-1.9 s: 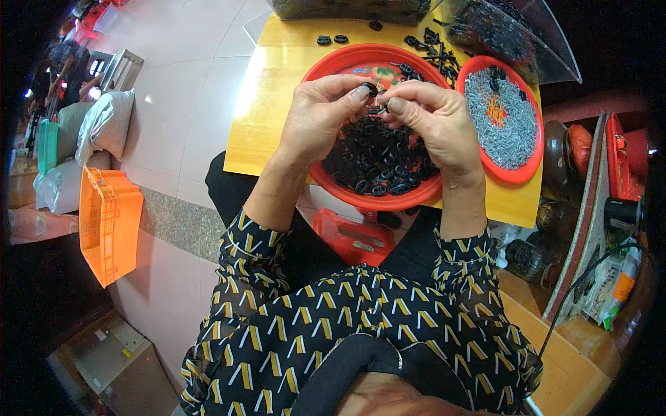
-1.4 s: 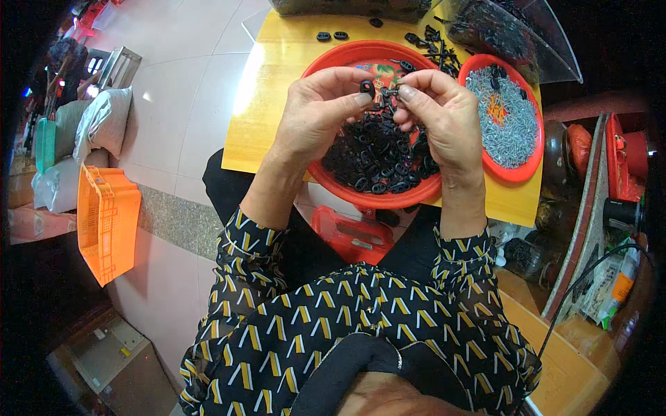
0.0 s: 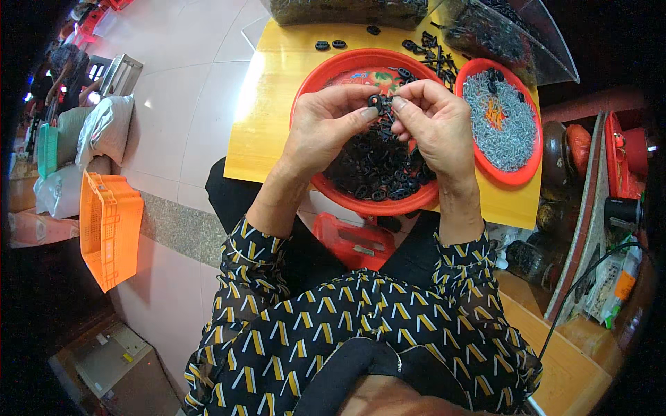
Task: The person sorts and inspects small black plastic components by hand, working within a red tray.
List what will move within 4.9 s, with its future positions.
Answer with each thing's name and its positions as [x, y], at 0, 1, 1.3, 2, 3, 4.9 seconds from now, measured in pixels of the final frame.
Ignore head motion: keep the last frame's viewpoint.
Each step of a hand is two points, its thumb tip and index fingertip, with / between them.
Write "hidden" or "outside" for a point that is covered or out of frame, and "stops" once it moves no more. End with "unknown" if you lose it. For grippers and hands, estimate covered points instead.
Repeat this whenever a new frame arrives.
left hand: [375, 112]/[379, 90] [377, 112]/[381, 95] [376, 108]/[380, 90] [376, 122]/[381, 100] [374, 112]/[379, 86] [353, 90]/[353, 74]
right hand: [397, 99]/[393, 98] [389, 104]/[387, 105] [390, 99]/[385, 97] [394, 108]/[384, 103] [401, 106]/[390, 107] [547, 1]/[546, 12]

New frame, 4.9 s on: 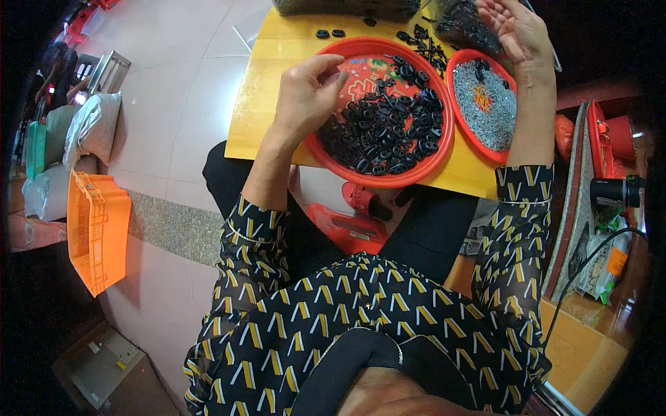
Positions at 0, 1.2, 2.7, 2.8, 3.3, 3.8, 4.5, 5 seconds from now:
small black plastic insert: hidden hidden [371, 85] [378, 87] [371, 100] [371, 100] [374, 99] [374, 104]
left hand: [344, 77]/[343, 64] [339, 104]/[339, 104] [353, 86]/[352, 76] [359, 91]/[358, 80] [366, 96]/[364, 82] [361, 89]/[357, 77] [366, 93]/[363, 80] [368, 97]/[366, 84]
right hand: outside/[515, 3] [368, 87]/[366, 80] [376, 81]/[371, 75] [386, 80]/[380, 80] [379, 97]/[374, 96] [378, 97]/[374, 92] [381, 99]/[377, 91] [378, 104]/[377, 98]

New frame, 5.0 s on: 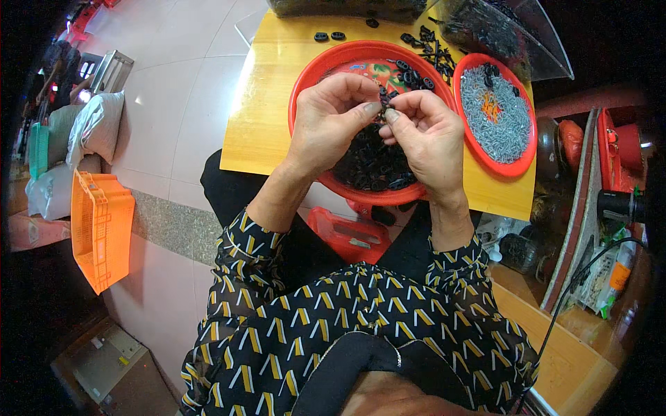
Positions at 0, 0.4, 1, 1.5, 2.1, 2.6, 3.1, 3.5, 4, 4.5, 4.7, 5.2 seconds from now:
small black plastic insert: [385, 112] [381, 112] [393, 109] [456, 85] [447, 86] [426, 79] [393, 72] [393, 80] [394, 91] [392, 95] stops
black oval plastic housing: hidden hidden hidden hidden hidden [389, 87] [377, 81] [367, 82] [375, 87] [375, 89] [375, 90] [378, 94]
left hand: [379, 105]/[377, 90] [376, 110]/[376, 100] [382, 114]/[385, 100] [392, 113]/[397, 99] [408, 110]/[407, 103] [389, 95]/[396, 76] [375, 84]/[381, 75] [363, 78]/[370, 69] [372, 89]/[380, 75] [375, 96]/[382, 77] stops
right hand: [390, 112]/[388, 105] [384, 115]/[381, 109] [403, 105]/[398, 100] [463, 84]/[461, 77] [452, 86]/[451, 80] [432, 80]/[429, 75] [402, 68]/[397, 61] [402, 79]/[399, 73] [403, 85]/[400, 81] [401, 90]/[397, 89] [401, 91]/[397, 89] [396, 95]/[394, 92]

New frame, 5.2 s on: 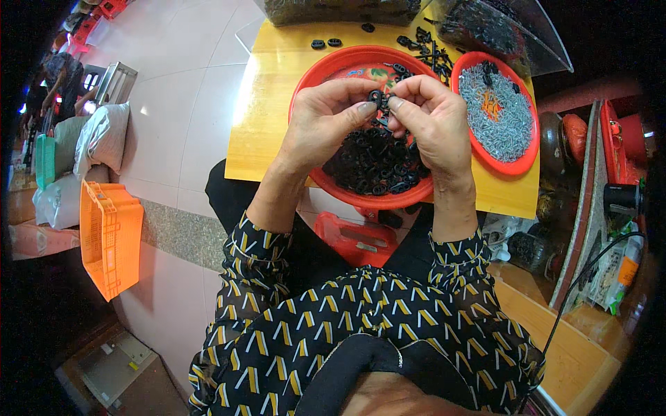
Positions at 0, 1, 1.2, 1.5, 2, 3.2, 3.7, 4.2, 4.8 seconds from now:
left hand: [373, 105]/[379, 83] [376, 109]/[381, 88] [374, 113]/[380, 93] [379, 112]/[383, 95] [369, 100]/[373, 77] [354, 109]/[361, 106] [355, 104]/[359, 96] [352, 93]/[350, 87] [351, 82]/[353, 73]
right hand: [392, 100]/[391, 97] [397, 101]/[385, 96] [395, 103]/[382, 96] [394, 103]/[387, 95] [405, 95]/[388, 99] [418, 86]/[419, 82] [386, 87]/[384, 78] [371, 96]/[375, 85] [390, 85]/[383, 82]

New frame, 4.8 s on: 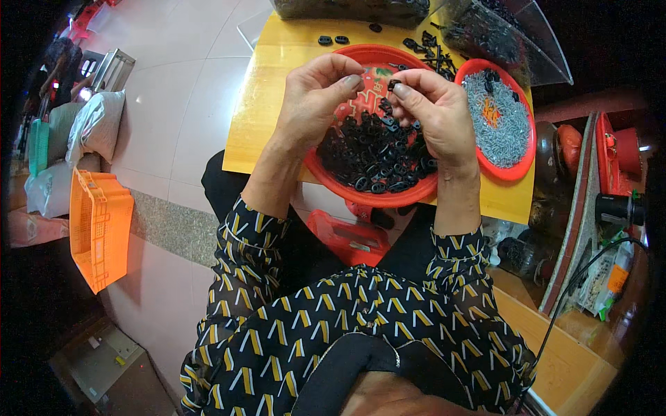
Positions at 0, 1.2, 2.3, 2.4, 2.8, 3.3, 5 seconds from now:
small black plastic insert: [393, 85] [378, 103] [379, 102] [379, 102] [377, 104] [382, 98] [449, 76]
left hand: [359, 81]/[361, 72] [365, 89]/[363, 78] [370, 95]/[366, 80] [368, 95]/[365, 80] [371, 95]/[368, 79] [373, 90]/[370, 75] [392, 105]/[401, 102]
right hand: [397, 86]/[390, 83] [382, 103]/[380, 100] [383, 105]/[381, 103] [383, 105]/[381, 103] [381, 107]/[379, 104] [384, 97]/[383, 98] [455, 77]/[452, 73]

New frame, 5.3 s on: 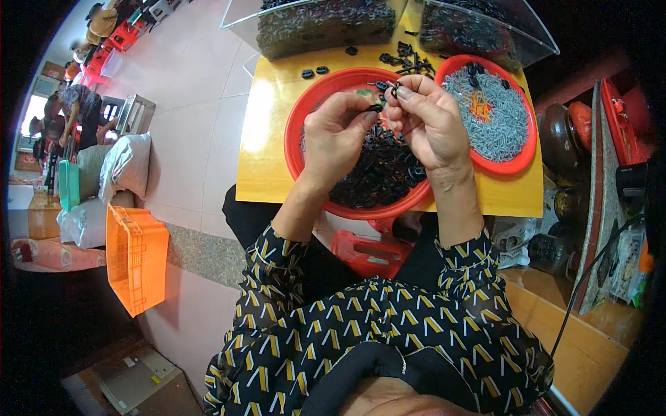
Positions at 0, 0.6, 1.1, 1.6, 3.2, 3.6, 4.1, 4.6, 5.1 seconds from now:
small black plastic insert: [395, 89] [369, 100] [370, 105] [364, 110] [362, 118] hidden hidden hidden hidden
black oval plastic housing: [374, 108] [353, 122] [344, 113] [344, 113] [354, 120] [356, 126] [358, 132] [359, 136] [348, 117]
left hand: [373, 114]/[370, 104] [356, 123]/[351, 114] [345, 117]/[349, 99] [343, 117]/[349, 98] [355, 127]/[358, 108] [354, 134]/[357, 113] [357, 139]/[361, 121] [356, 142]/[361, 126] [348, 124]/[348, 99]
right hand: [406, 87]/[399, 84] [379, 97]/[373, 96] [375, 101]/[372, 103] [369, 106]/[367, 105] [364, 118]/[366, 117] [366, 123]/[364, 121] [366, 132]/[365, 129] [368, 133]/[363, 130] [375, 111]/[364, 118]

